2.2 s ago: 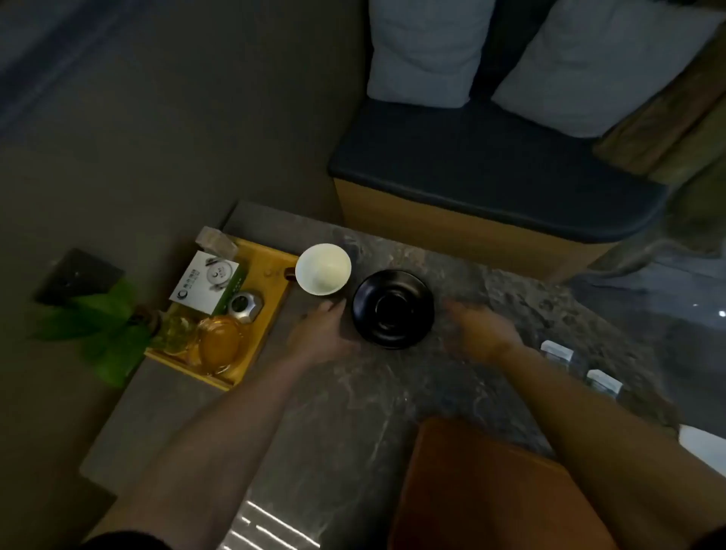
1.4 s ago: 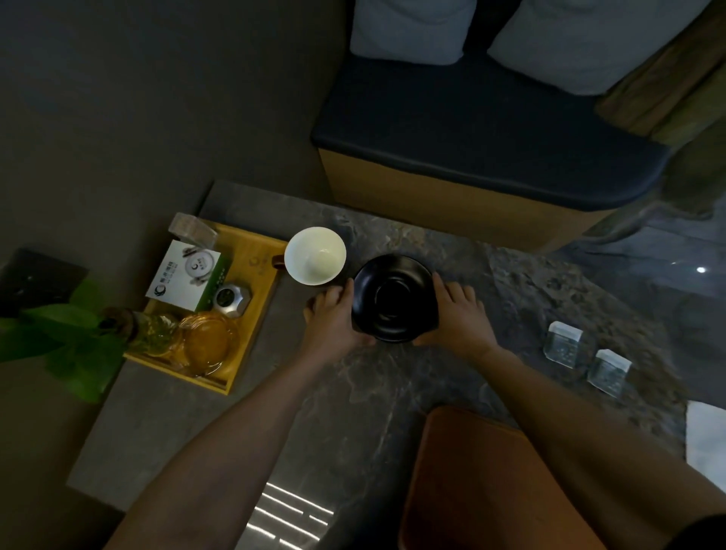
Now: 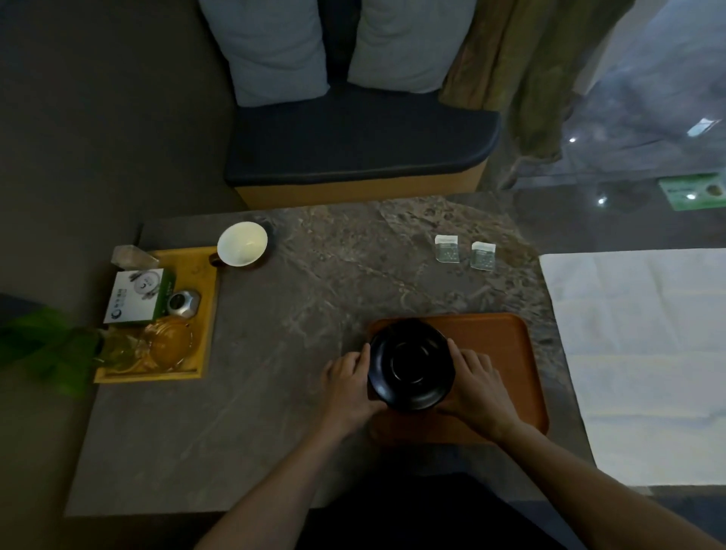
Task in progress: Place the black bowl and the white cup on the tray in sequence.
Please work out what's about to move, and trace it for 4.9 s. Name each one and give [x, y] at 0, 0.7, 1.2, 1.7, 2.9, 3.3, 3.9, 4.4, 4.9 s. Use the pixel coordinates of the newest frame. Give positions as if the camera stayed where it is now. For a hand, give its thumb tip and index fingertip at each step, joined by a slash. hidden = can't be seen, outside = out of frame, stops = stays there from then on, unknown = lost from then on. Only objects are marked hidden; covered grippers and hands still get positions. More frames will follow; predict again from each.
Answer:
black shallow bowl: [411, 364] [411, 380] stops
cup with white interior: [243, 245] [243, 245] [243, 245] [243, 245] [243, 245] [243, 245] [243, 249] [282, 286] [373, 342]
left hand: [392, 399]/[365, 342] [391, 415]/[367, 358] [391, 417]/[367, 358] [366, 407]/[344, 362] [201, 271]/[202, 263] [211, 267]/[213, 256] [213, 269]/[215, 261] [244, 303]/[248, 294] [332, 361]/[336, 347]
right hand: [424, 404]/[449, 340] [428, 417]/[450, 355] [429, 419]/[449, 356] [431, 396]/[439, 347] [282, 262]/[280, 227] [261, 271]/[263, 219] [250, 278]/[259, 229] [287, 317]/[300, 265] [381, 381]/[387, 318]

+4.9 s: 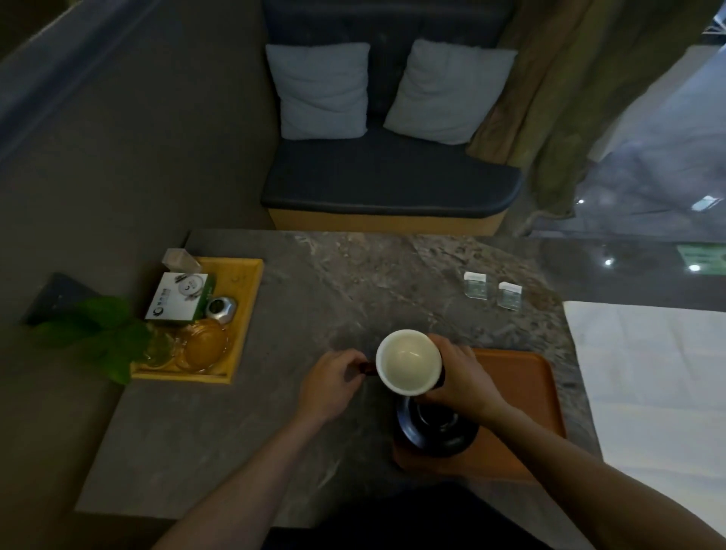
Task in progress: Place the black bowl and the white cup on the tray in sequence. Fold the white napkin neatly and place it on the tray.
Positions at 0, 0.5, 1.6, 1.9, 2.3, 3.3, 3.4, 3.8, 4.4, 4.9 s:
cup with white interior: [408, 363] [452, 413] [441, 404] stops
left hand: [365, 378]/[369, 365] [402, 420]/[406, 406] [399, 411]/[400, 397] [399, 410]/[399, 397] [399, 409]/[399, 397] [483, 520]/[460, 499] [510, 528]/[488, 505] [605, 546]/[579, 520] [653, 536]/[631, 499] [650, 530]/[633, 494]
right hand: [414, 401]/[423, 342] [457, 451]/[465, 385] [447, 435]/[460, 378] [447, 438]/[460, 377] [448, 437]/[462, 374] [569, 549]/[568, 526] outside outside outside outside

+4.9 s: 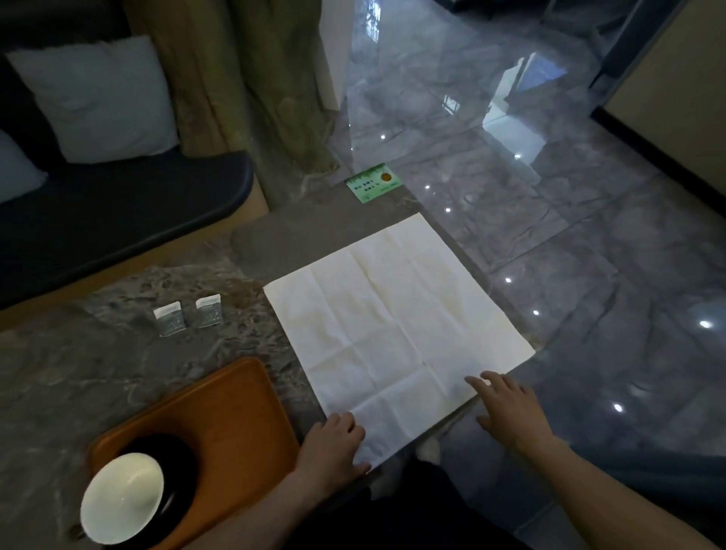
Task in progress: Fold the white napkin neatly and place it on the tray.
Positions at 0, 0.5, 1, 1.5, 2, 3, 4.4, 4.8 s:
white cloth napkin: [392, 335] [392, 335] [392, 335] [398, 332] [392, 319] [379, 302] [374, 298] [374, 296]
left hand: [367, 462]/[357, 434] [387, 465]/[366, 432] [398, 513]/[380, 465] [374, 462]/[371, 451] [354, 418]/[350, 415] [285, 322]/[284, 318] [268, 296]/[261, 303] [267, 298]/[263, 307]
right hand: [479, 411]/[467, 372] [517, 388]/[492, 353] [542, 378]/[519, 360] [527, 357]/[524, 352] [499, 311]/[499, 312] [436, 240]/[435, 241] [412, 224]/[419, 230] [414, 225]/[427, 229]

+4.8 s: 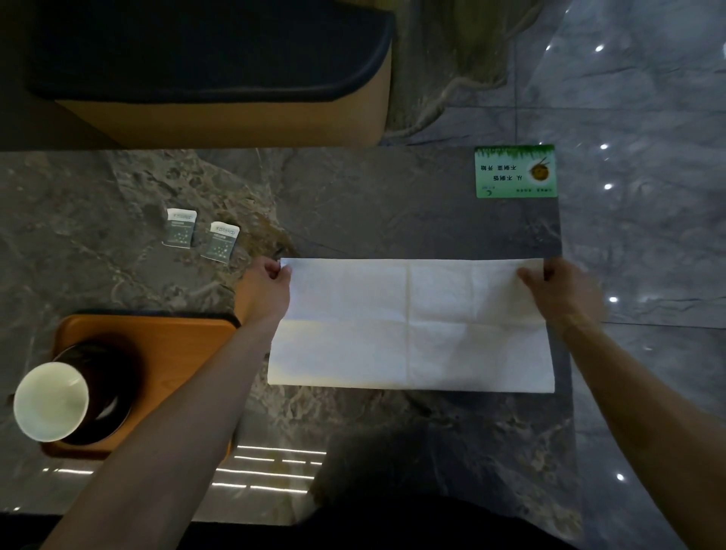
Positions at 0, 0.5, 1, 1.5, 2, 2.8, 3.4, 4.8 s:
white cloth napkin: [411, 324] [409, 324] [409, 324] [409, 324] [409, 324] [409, 324] [409, 324] [398, 337]
left hand: [284, 264]/[277, 269] [338, 297]/[336, 281] [409, 340]/[404, 308] [356, 338]/[344, 301] [332, 340]/[321, 301] [434, 344]/[420, 309] [310, 335]/[293, 300] [297, 302]/[292, 295]
right hand: [525, 268]/[540, 284] [473, 305]/[489, 277] [405, 358]/[428, 307] [456, 343]/[476, 303] [495, 345]/[513, 305] [434, 350]/[453, 310] [496, 348]/[510, 310] [488, 370]/[516, 330]

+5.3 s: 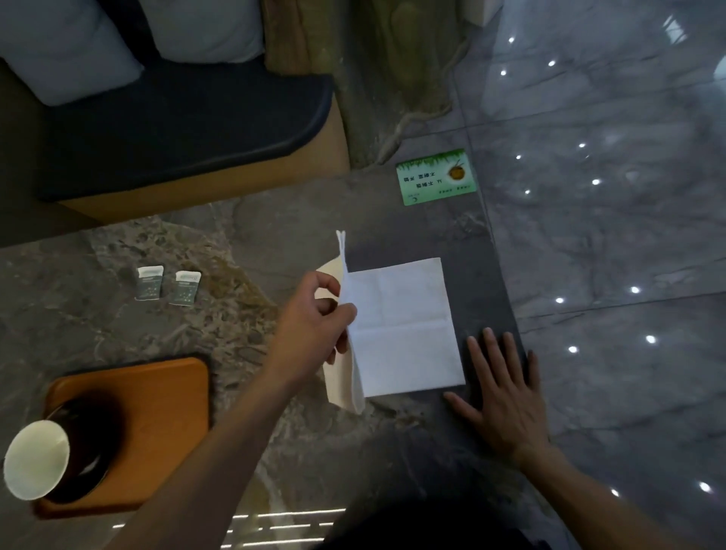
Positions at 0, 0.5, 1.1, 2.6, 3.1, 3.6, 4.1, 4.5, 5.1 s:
left hand: [355, 305]/[345, 295] [434, 311]/[421, 296] [453, 308]/[435, 299] [360, 335]/[337, 300] [375, 303]/[363, 271] [352, 323]/[334, 291] [347, 363]/[329, 327] [328, 309]/[321, 290] [331, 297]/[328, 286]
right hand: [449, 394]/[476, 341] [445, 394]/[476, 340] [445, 394]/[472, 340] [408, 332]/[420, 290] [384, 305]/[386, 268] [395, 325]/[407, 281] [413, 354]/[424, 310] [409, 302]/[412, 264] [411, 285]/[410, 261]

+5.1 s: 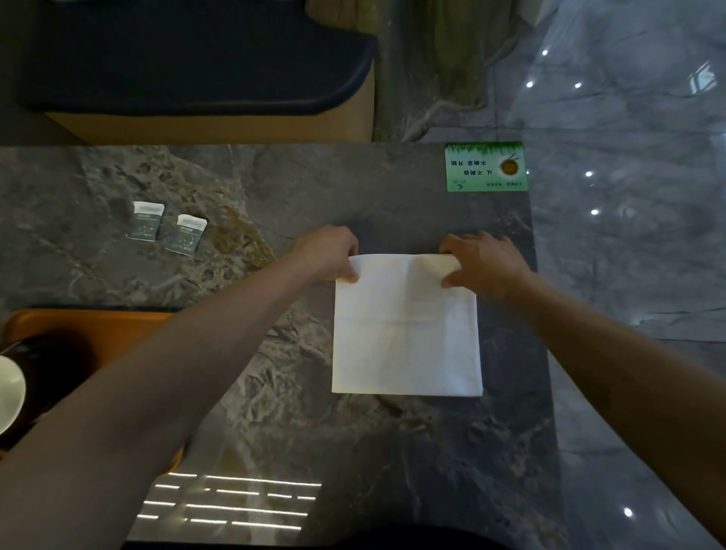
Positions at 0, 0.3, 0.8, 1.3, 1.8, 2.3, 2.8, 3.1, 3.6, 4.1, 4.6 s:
white cloth napkin: [406, 324] [406, 324] [406, 344] [405, 356] [406, 360] [406, 362] [408, 364] [409, 371] [407, 371] stops
left hand: [352, 276]/[351, 263] [351, 273]/[348, 269] [333, 310]/[335, 302] [328, 386]/[331, 374] [330, 396]/[334, 385] [340, 407]/[341, 384] [343, 397]/[344, 390] [343, 401]/[340, 399] [379, 411]/[381, 392] [380, 396]/[384, 394] [384, 409]/[389, 405]
right hand: [441, 279]/[444, 253] [459, 266]/[453, 259] [471, 312]/[464, 304] [469, 395]/[462, 379] [469, 404]/[462, 384] [464, 412]/[459, 383] [466, 409]/[462, 390] [468, 414]/[463, 398] [418, 417]/[412, 389] [413, 412]/[412, 383] [413, 424]/[406, 384]

